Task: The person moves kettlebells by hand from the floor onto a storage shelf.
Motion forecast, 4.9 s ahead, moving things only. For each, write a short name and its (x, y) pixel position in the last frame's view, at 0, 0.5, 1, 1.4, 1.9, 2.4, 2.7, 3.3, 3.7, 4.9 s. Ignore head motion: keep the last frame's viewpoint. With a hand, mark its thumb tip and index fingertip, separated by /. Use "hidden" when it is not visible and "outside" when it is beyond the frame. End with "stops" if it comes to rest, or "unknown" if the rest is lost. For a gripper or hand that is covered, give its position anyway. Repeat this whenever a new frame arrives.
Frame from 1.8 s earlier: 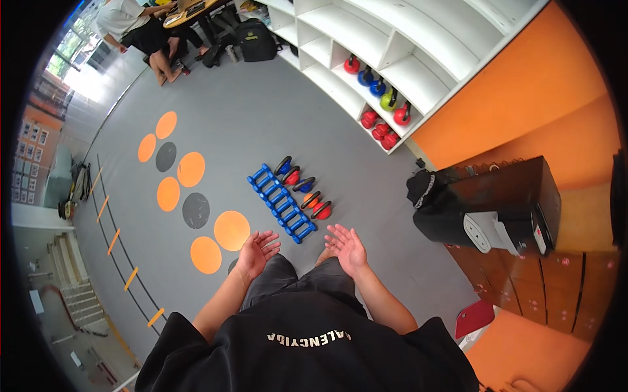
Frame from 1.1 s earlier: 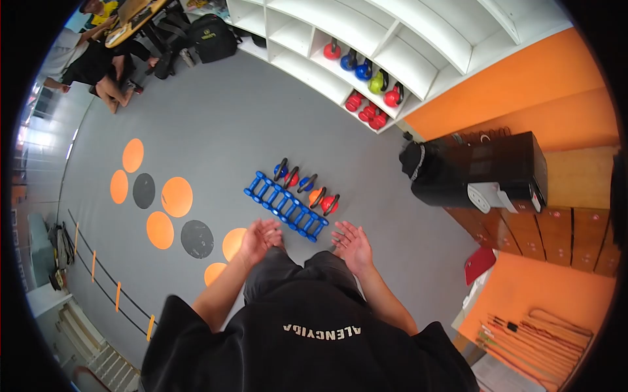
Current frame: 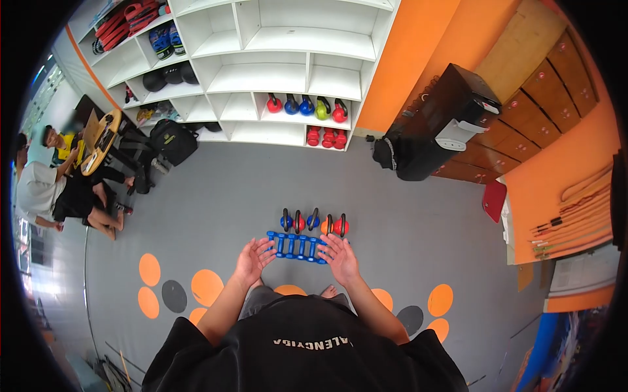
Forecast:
blue kettlebell with black handle: (286, 221) (286, 221) (286, 221) (286, 221) (286, 221) (286, 221) (286, 221) (287, 221) (284, 217) (291, 121)
left hand: (253, 239)/(267, 240) (213, 218)/(226, 223) (208, 190)/(220, 196) (204, 165)/(216, 171) (239, 160)/(243, 172) (252, 159)/(257, 170) (263, 186)/(263, 194) (282, 215)/(286, 217) (279, 214)/(280, 214) (283, 115)/(288, 113)
right hand: (346, 239)/(329, 235) (283, 237)/(274, 230) (287, 219)/(276, 213) (285, 196)/(274, 189) (249, 223)/(251, 216) (265, 230)/(268, 224) (288, 226)/(289, 224) (283, 220)/(287, 221) (279, 218)/(279, 219) (283, 121)/(288, 125)

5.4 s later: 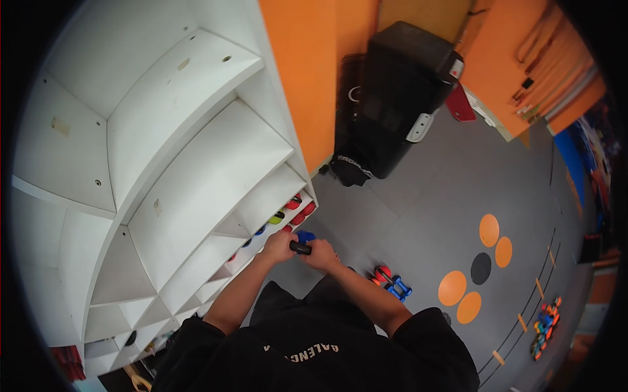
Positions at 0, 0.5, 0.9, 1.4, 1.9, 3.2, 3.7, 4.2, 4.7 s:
blue kettlebell with black handle: (304, 241) (251, 261) (227, 242) (221, 237) stops
left hand: (293, 250)/(294, 245) (240, 264)/(239, 260) (217, 250)/(214, 245) (214, 233)/(207, 219) (212, 232)/(207, 222) (278, 347)/(284, 341) (303, 369)/(307, 364) (305, 328)/(305, 326) (344, 306)/(344, 299)
right hand: (303, 256)/(308, 252) (248, 267)/(253, 263) (221, 256)/(225, 253) (214, 244)/(219, 239) (221, 248)/(216, 236) (314, 370)/(320, 363) (345, 391)/(348, 388) (351, 363)/(352, 360) (357, 314)/(365, 313)

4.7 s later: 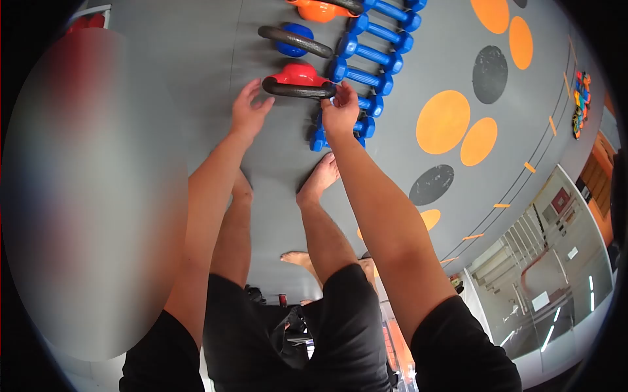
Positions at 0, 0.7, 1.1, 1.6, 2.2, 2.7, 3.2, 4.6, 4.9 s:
red kettlebell with black handle: (298, 80) (239, 152) (110, 261) hidden hidden hidden hidden hidden hidden
left hand: (275, 97)/(263, 81) (220, 144)/(220, 143) (99, 259)/(103, 256) unknown
right hand: (324, 96)/(343, 82) (265, 149)/(267, 145) (105, 269)/(102, 263) unknown

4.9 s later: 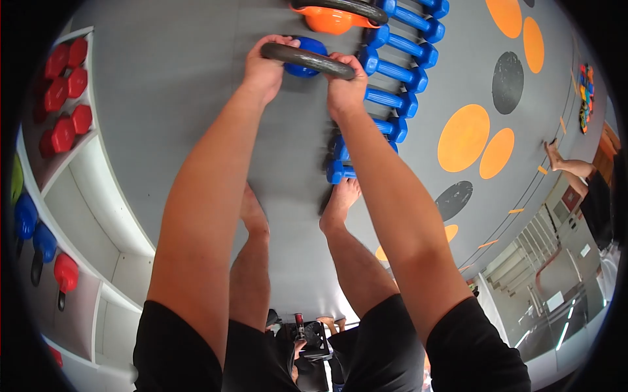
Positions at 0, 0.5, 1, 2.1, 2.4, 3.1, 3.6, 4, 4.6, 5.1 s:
dark blue kettlebell with black handle: (305, 58) (254, 297) (175, 383) (73, 360) (73, 363) hidden hidden hidden hidden hidden
orange kettlebell with black handle: (334, 15) (334, 15) (334, 15) (334, 15) (334, 15) (334, 15) (334, 15) (334, 15) (332, 13) (288, 99)
left hand: (293, 42)/(287, 38) (234, 290)/(224, 293) (163, 379)/(160, 383) unknown
right hand: (323, 66)/(334, 61) (276, 302)/(270, 298) (185, 388)/outside unknown

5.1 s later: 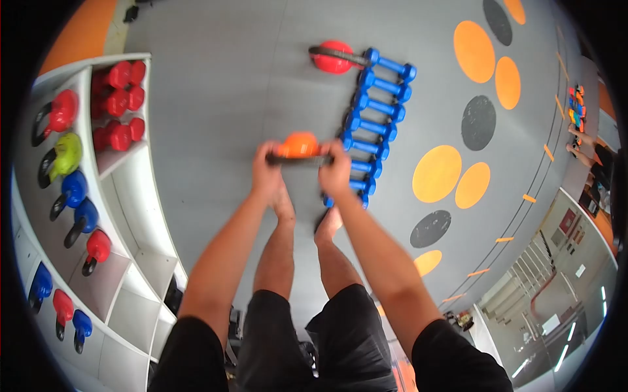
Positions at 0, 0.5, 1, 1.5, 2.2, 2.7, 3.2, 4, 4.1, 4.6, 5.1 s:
orange kettlebell with black handle: (300, 149) (247, 315) (152, 364) (101, 341) stops
left hand: (277, 158)/(277, 146) (237, 330)/(226, 329) (148, 368)/(142, 370) (89, 343)/(86, 338) (96, 344)/(92, 338) (211, 386)/(202, 374) outside (281, 346)/(282, 332) (256, 337)/(257, 322) (289, 166)/(284, 157) (330, 42)/(325, 42)
right hand: (328, 162)/(324, 153) (266, 322)/(258, 325) (153, 378)/(149, 378) (100, 359)/(94, 356) (101, 363)/(88, 359) (207, 387)/(194, 377) outside (449, 380)/(457, 360) (449, 369)/(457, 348) (387, 105)/(392, 94) (348, 61)/(354, 57)

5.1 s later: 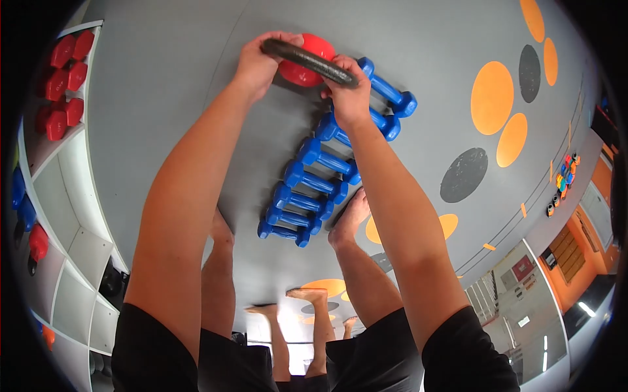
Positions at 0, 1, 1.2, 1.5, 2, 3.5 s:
large red kettlebell with black handle: (307, 61) outside outside outside (118, 388) (62, 338)
left hand: (301, 40)/(295, 39) outside outside outside (106, 391)/outside (70, 349)/(68, 340)
right hand: (322, 73)/(333, 70) outside outside outside outside unknown

